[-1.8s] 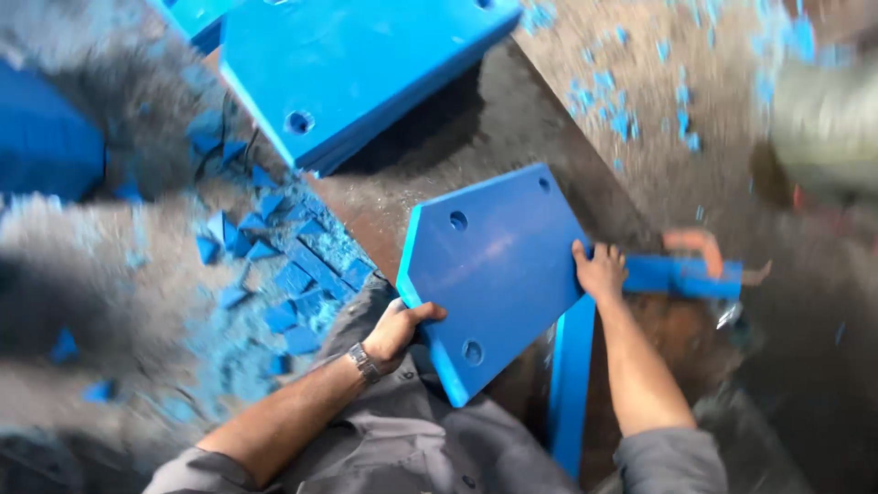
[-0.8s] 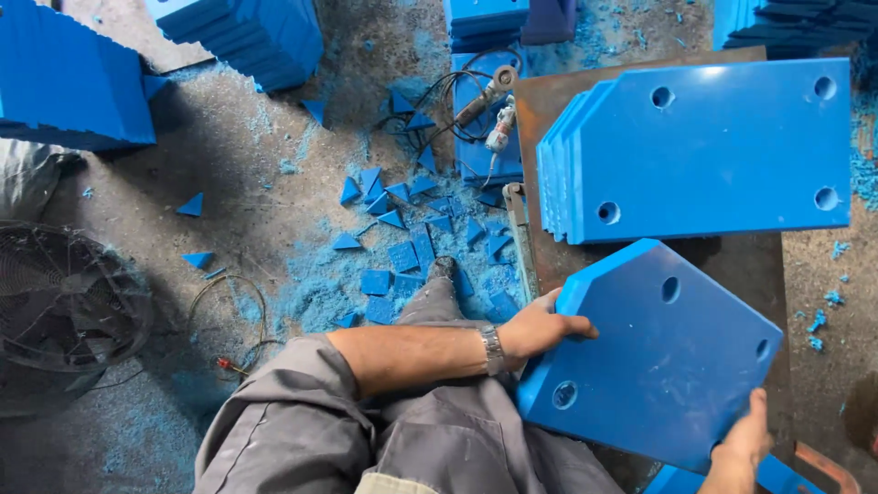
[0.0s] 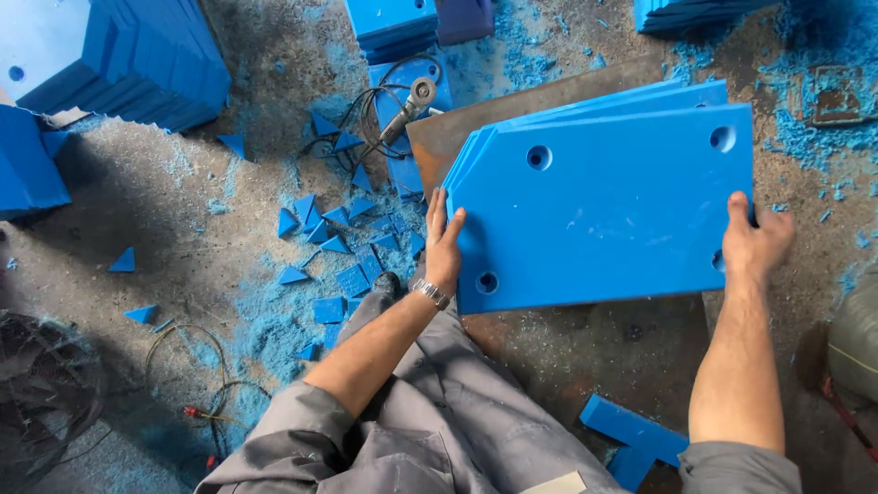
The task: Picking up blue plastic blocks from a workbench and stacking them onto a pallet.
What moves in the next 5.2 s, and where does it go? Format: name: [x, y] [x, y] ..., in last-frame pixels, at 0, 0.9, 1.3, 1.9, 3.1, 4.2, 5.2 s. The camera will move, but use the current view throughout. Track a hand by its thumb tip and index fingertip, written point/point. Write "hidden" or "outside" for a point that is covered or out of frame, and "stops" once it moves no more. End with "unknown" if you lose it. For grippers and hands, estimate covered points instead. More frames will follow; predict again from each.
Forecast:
blue plastic plates with cut corners: [601, 209] [557, 218] [505, 241] [313, 153] outside hidden [255, 7]
left hand: [461, 212]/[443, 189] [429, 196]/[404, 187] [389, 180]/[385, 181] [188, 78]/[230, 97] [177, 46]/[210, 57] [285, 92]/[301, 94] [238, 34]/[215, 33]
right hand: [735, 202]/[742, 214] [698, 211]/[683, 229] [651, 241]/[626, 235] [466, 185]/[474, 165] outside unknown

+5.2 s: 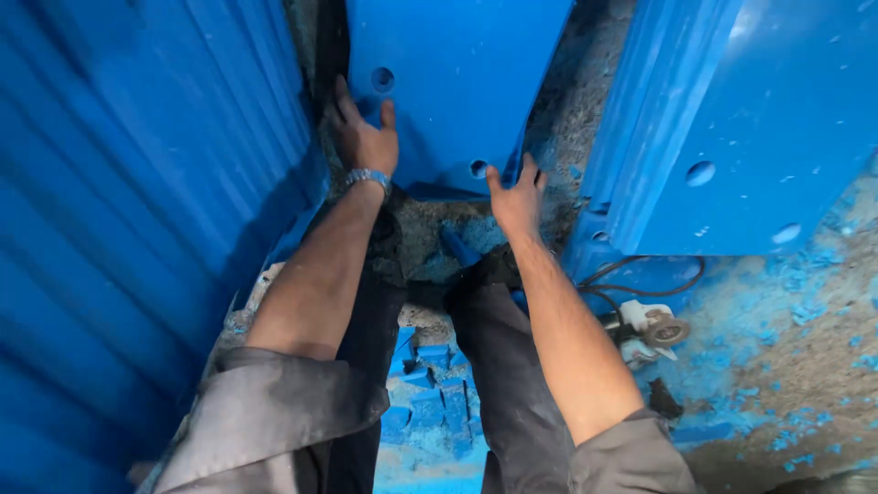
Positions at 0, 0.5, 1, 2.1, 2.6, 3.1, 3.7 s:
blue plastic plates with cut corners: [453, 82] [453, 112] [457, 39] stops
left hand: [389, 110]/[339, 88] [383, 133]/[347, 125] [436, 344]/[426, 336] outside outside outside outside
right hand: [489, 179]/[525, 163] [493, 184]/[538, 166] [486, 359]/[495, 353] outside outside outside outside

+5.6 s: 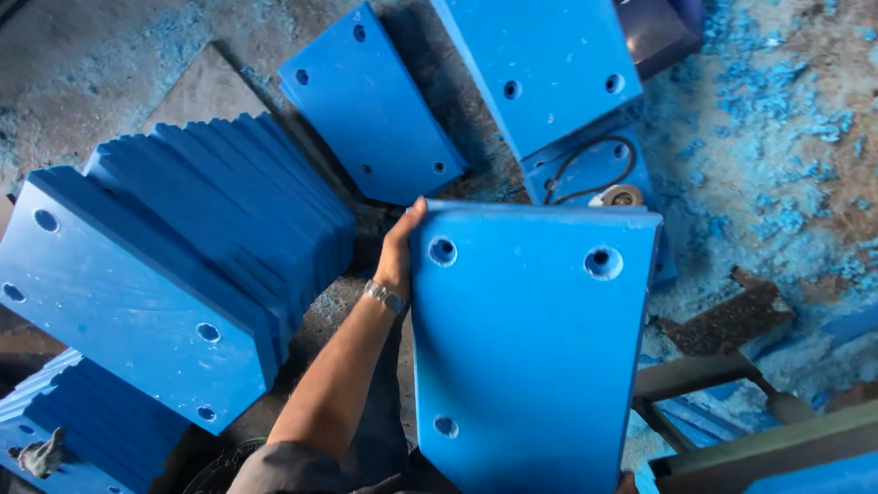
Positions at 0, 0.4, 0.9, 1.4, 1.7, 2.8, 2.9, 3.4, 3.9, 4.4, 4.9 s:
blue plastic plates with cut corners: [528, 357] [386, 170] [369, 98] [369, 98] [369, 98] [369, 98] [369, 98] [369, 98] [369, 98] [369, 98] hidden
blue plastic plates with cut corners: hidden hidden hidden hidden hidden [877, 471] [871, 471] [816, 484] [745, 453] [432, 213] [354, 73]
left hand: [420, 205]/[439, 208] [283, 90]/[305, 97] [283, 116]/[298, 122] [377, 186]/[376, 189] [405, 204]/[403, 203] unknown
right hand: [603, 422]/[586, 421] [497, 227]/[491, 232] [500, 164]/[501, 171] [452, 262]/[454, 264] [444, 289]/[449, 297] outside outside outside unknown

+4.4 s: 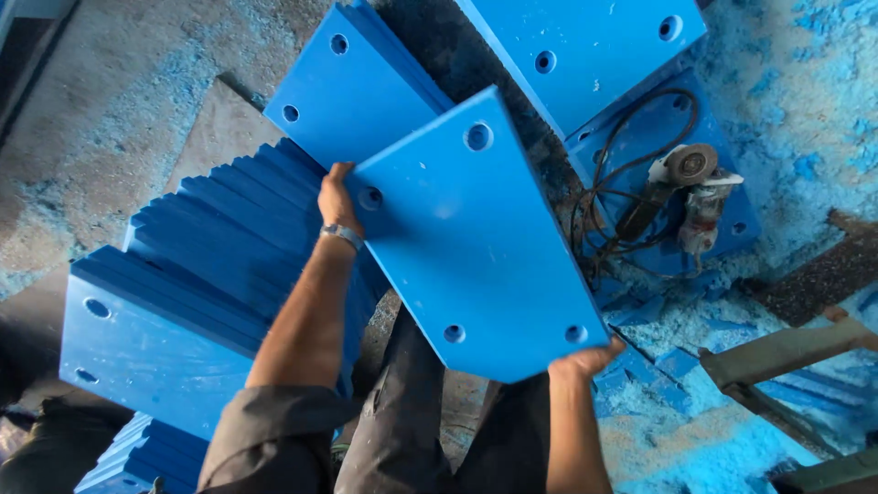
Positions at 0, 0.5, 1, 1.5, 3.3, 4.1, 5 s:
blue plastic plates with cut corners: [477, 247] [367, 111] stops
rectangular blue plastic plates: [583, 48] [583, 48] [583, 48] [583, 48] [586, 25] [568, 5] [614, 391]
left hand: [348, 160]/[355, 165] [274, 133]/[266, 136] [452, 207]/[450, 205] [506, 139]/[507, 143] unknown
right hand: [622, 341]/[595, 318] [541, 211]/[529, 212] [556, 181]/[557, 193] [592, 114]/[593, 125] [631, 113]/[612, 130] [681, 118]/[650, 129] [721, 392]/[671, 395]

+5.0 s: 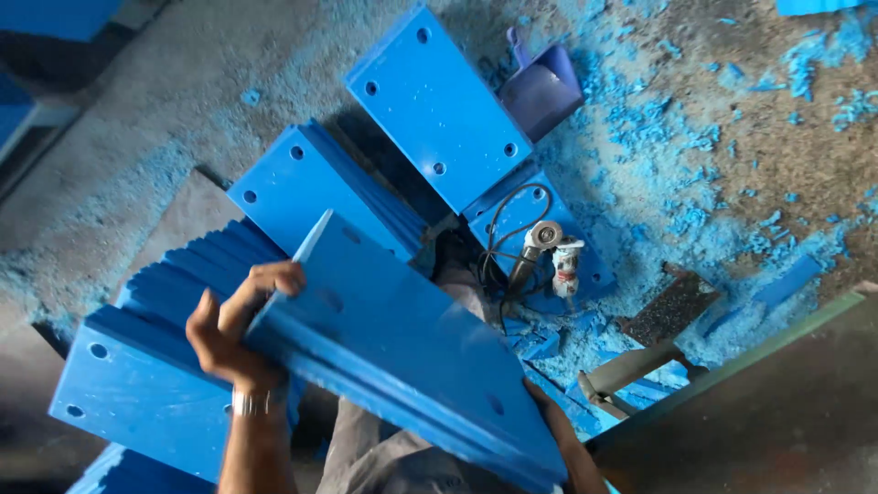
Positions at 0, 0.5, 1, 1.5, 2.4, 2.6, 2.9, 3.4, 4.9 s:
rectangular blue plastic plates: [405, 350] outside outside outside outside outside outside outside outside
left hand: [208, 294]/[295, 285] outside [510, 471]/[507, 452] outside outside outside outside outside outside
right hand: [527, 377]/[505, 384] outside outside outside outside outside outside outside outside

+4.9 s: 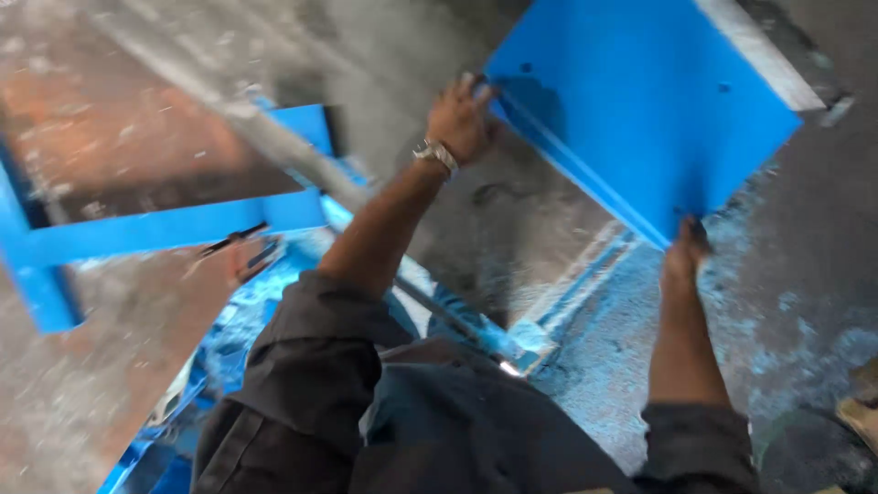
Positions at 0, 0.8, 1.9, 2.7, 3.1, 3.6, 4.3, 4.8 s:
rectangular blue plastic plates: [642, 103] [601, 145] hidden hidden hidden hidden hidden hidden
rectangular blue plastic plates: [96, 456] [96, 456] [96, 456] [96, 456] [96, 456] [96, 456] [125, 443] [86, 446]
left hand: [489, 131]/[490, 88] [425, 194]/[420, 187] outside outside outside outside outside/[132, 489] outside
right hand: [687, 217]/[685, 216] [467, 388]/[462, 379] [339, 428]/[350, 428] outside/[182, 491] outside outside [129, 458]/[147, 439] [68, 473]/[95, 453]

